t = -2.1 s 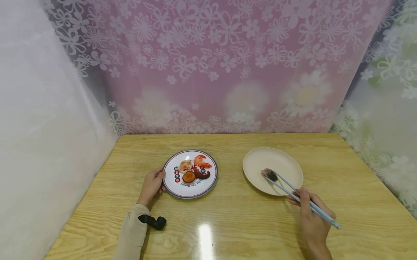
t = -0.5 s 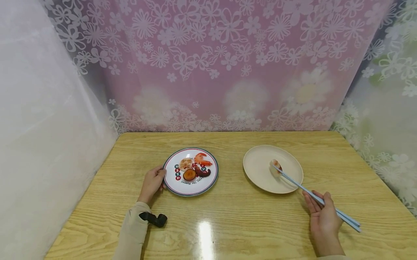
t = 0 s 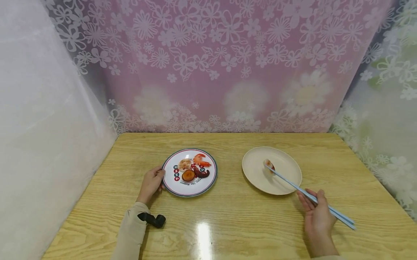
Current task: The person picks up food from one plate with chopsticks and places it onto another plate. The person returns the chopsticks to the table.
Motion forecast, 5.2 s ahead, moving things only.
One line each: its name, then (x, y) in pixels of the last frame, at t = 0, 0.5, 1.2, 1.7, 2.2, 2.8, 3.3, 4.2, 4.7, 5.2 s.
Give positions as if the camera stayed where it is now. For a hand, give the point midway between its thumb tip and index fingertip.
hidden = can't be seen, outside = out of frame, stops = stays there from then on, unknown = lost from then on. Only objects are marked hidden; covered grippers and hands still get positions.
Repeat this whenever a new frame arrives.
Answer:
light blue chopsticks: (311, 197) (311, 196) (308, 196) (308, 194) (304, 189) (301, 187) (297, 186) (292, 185) (287, 184) (279, 184)
fish piece with dark skin: (269, 165) (270, 165) (267, 165) (267, 163) (264, 160) (261, 159) (258, 159) (253, 159) (248, 160) (241, 160)
right hand: (318, 188) (318, 187) (315, 186) (315, 185) (311, 180) (308, 178) (306, 178) (301, 177) (295, 177) (288, 177)

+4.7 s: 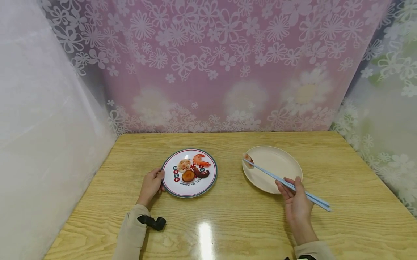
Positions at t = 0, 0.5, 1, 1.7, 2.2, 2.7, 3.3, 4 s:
light blue chopsticks: (287, 184) (280, 184) (271, 183) (250, 180) (240, 181) (233, 185) (226, 189) (216, 189)
fish piece with dark skin: (248, 160) (241, 160) (232, 160) (212, 161) (201, 166) (196, 171) (189, 178) (179, 183)
right hand: (296, 176) (288, 176) (279, 176) (260, 173) (249, 174) (242, 179) (234, 181) (221, 179)

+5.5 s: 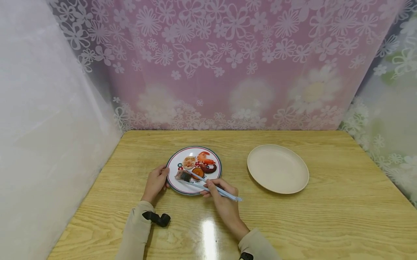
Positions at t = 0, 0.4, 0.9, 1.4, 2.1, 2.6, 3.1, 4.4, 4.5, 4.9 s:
light blue chopsticks: (212, 188) (213, 187) (232, 191) (243, 200) stops
right hand: (211, 182) (213, 182) (232, 186) (239, 196) (242, 201) (241, 199) (241, 200) (238, 217) (241, 225) (244, 226)

